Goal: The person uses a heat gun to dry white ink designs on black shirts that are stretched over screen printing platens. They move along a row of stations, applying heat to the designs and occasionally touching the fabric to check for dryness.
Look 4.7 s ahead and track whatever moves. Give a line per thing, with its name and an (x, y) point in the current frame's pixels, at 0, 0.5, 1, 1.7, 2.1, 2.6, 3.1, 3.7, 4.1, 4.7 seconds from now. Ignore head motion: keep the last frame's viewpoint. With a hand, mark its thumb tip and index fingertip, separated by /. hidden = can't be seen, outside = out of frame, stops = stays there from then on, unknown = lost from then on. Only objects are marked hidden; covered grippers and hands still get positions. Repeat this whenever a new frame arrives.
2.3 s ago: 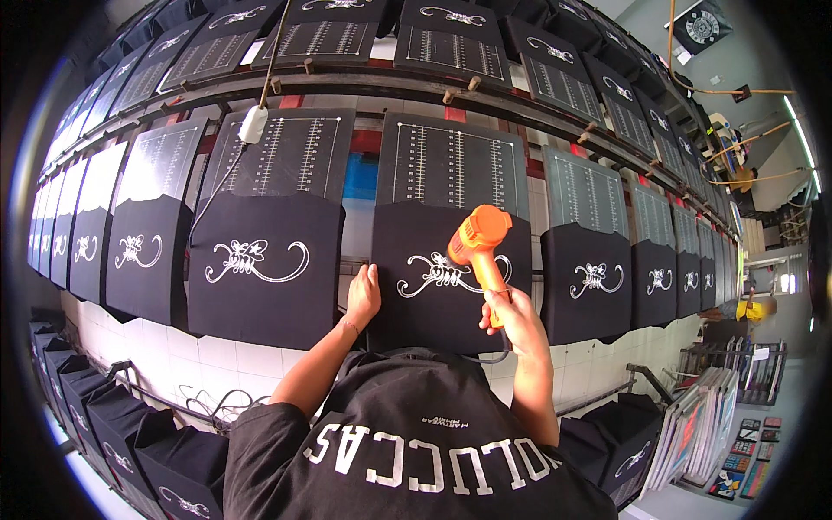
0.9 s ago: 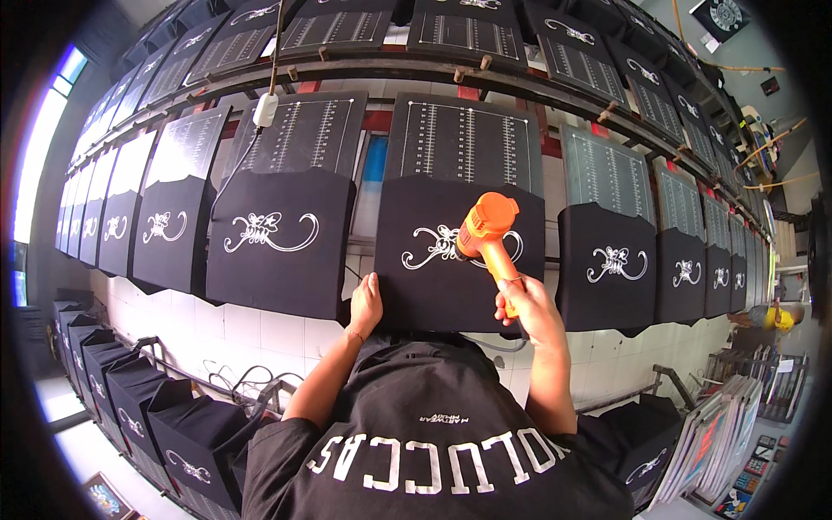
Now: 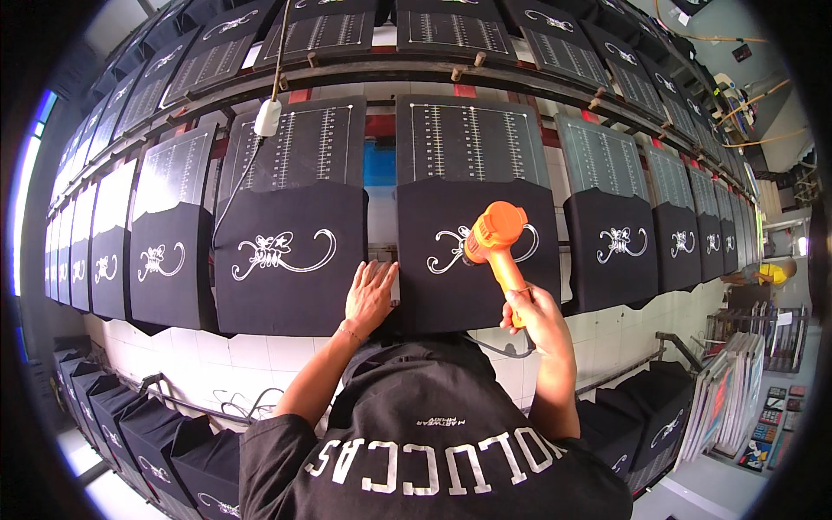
orange heat gun: (498, 244) (493, 230) (471, 216) (462, 215) (478, 235) (501, 241) (492, 229) (476, 248) (459, 255) (446, 243)
left hand: (386, 289)/(394, 262) (394, 287)/(388, 274) stops
right hand: (512, 288)/(505, 292) (503, 275)/(498, 280) (489, 260)/(485, 266) (481, 262)/(478, 266) (494, 281)/(490, 283) (514, 287)/(510, 291) (498, 277)/(495, 281) (491, 297)/(488, 300) (481, 307)/(478, 306) (468, 292)/(466, 295)

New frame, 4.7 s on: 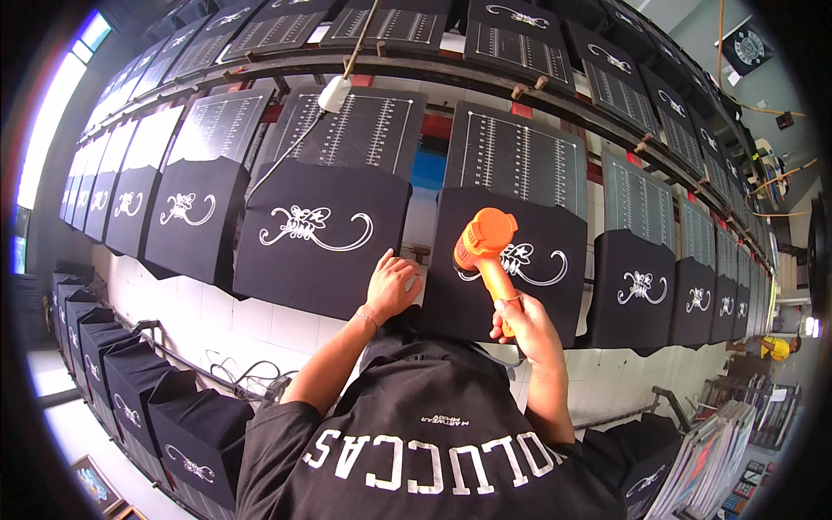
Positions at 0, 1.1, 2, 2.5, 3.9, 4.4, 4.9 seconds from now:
orange heat gun: (486, 251) (349, 188) (350, 193) (358, 209) (293, 214) (307, 200) (297, 187)
power cord with white socket: (335, 94) (94, 211) (121, 168) (144, 135) (156, 115) stops
left hand: (416, 277)/(413, 271) (121, 269)/(122, 268) (135, 224)/(135, 225) (149, 213)/(149, 212) (169, 249)/(159, 250) (178, 247)/(168, 248) (176, 245)/(165, 248)
right hand: (498, 302)/(494, 305) (346, 233)/(351, 247) (338, 233)/(341, 246) (344, 250)/(346, 263) (284, 258)/(295, 264) (300, 244)/(309, 252) (291, 228)/(298, 237)

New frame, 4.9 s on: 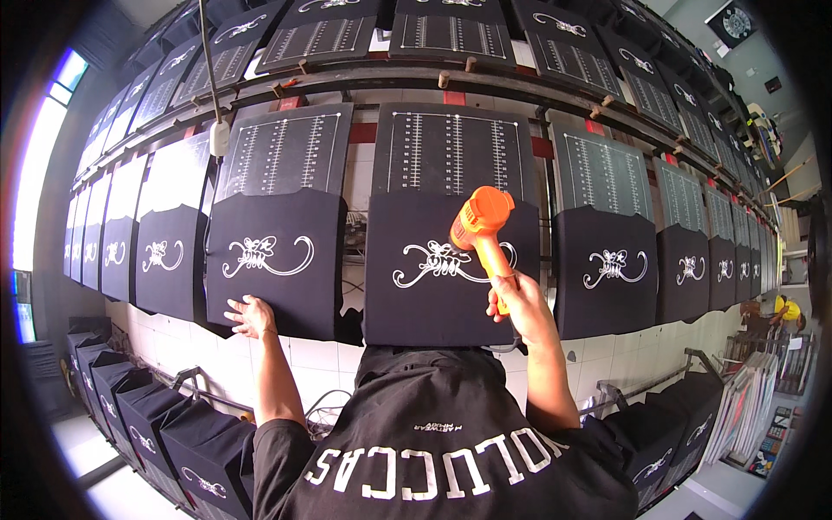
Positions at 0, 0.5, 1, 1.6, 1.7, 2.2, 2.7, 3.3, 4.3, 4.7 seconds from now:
orange heat gun: (484, 230) (454, 230) (459, 246) (477, 261) (475, 261) (449, 252) (426, 234) (425, 235) (433, 256) (436, 262)
right hand: (495, 276)/(489, 282) (463, 279)/(461, 286) (470, 292)/(468, 297) (484, 312)/(482, 314) (483, 312)/(480, 312) (459, 306)/(459, 307) (437, 283)/(438, 288) (430, 282)/(431, 287) (438, 307)/(438, 310) (438, 313)/(438, 316)

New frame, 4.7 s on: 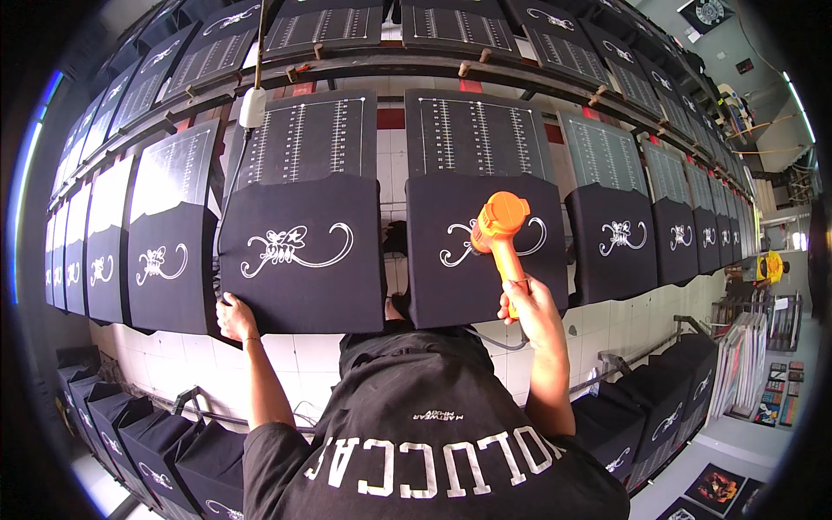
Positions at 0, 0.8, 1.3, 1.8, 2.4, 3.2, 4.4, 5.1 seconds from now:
orange heat gun: (501, 234) (472, 245) (468, 240) (372, 226) (316, 206) (334, 207) (354, 238) (338, 248)
power cord with white socket: (252, 109) (264, 119) (104, 281) (46, 305) (106, 202) (140, 127) stops
left hand: (226, 292)/(222, 302) (244, 217)/(240, 217) (160, 330)/(166, 333) (89, 334)/(92, 340) (120, 265)/(123, 267) (210, 288)/(210, 281) (237, 258)/(237, 255) (239, 254)/(240, 260)
right hand: (510, 280)/(504, 286) (489, 296)/(484, 297) (486, 289)/(481, 292) (387, 280)/(388, 284) (317, 254)/(326, 264) (335, 258)/(340, 266) (344, 283)/(355, 263) (329, 293)/(341, 274)

